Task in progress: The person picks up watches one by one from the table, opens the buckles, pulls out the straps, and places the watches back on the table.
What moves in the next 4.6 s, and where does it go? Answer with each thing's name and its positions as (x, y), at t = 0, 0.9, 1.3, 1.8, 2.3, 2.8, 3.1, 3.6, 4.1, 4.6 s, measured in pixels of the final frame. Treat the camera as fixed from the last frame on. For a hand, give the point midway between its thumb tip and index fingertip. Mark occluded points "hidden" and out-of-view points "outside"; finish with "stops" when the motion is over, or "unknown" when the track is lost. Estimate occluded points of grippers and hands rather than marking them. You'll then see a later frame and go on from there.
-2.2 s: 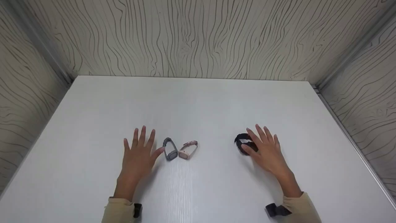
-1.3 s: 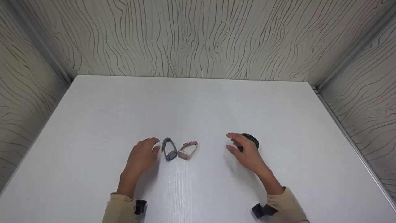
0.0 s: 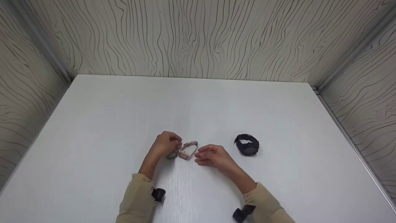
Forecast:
pink watch: (187, 150) (190, 150) (195, 150) (199, 150) (202, 152) (204, 150) (205, 146) stops
left hand: (184, 147) (187, 149) (192, 149) (197, 151) (198, 153) (200, 151) (203, 149) (206, 148) (208, 147) (210, 151)
right hand: (204, 158) (205, 157) (210, 155) (213, 154) (212, 155) (214, 153) (215, 150) stops

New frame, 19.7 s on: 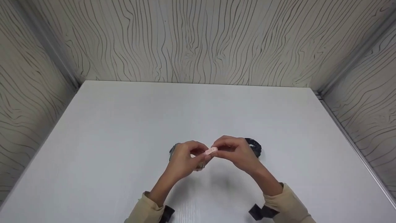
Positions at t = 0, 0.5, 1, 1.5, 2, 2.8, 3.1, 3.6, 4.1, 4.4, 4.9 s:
right hand: (217, 157) (215, 159) (219, 157) (222, 155) (223, 153) (221, 151) (220, 153) (222, 154) stops

